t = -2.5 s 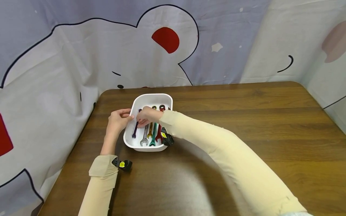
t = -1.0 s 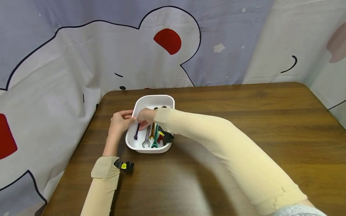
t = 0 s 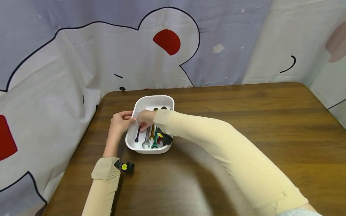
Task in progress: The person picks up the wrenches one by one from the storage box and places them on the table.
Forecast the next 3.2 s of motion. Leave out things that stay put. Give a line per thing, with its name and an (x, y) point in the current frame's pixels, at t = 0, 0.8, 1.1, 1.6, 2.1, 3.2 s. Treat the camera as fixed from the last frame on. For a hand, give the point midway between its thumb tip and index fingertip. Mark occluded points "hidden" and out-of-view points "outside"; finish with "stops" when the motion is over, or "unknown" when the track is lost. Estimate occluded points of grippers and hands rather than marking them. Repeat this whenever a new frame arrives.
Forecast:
purple wrench: (139, 128) (141, 125) (143, 124) (145, 123) (147, 123) (155, 116)
right hand: (138, 124) (140, 122) (142, 122) (143, 121) (145, 119) (153, 113)

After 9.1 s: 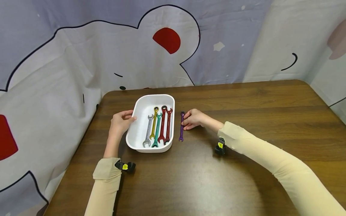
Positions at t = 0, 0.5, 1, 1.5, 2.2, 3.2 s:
right hand: (181, 122) (182, 122) (182, 120) (182, 117) (179, 111) (174, 108)

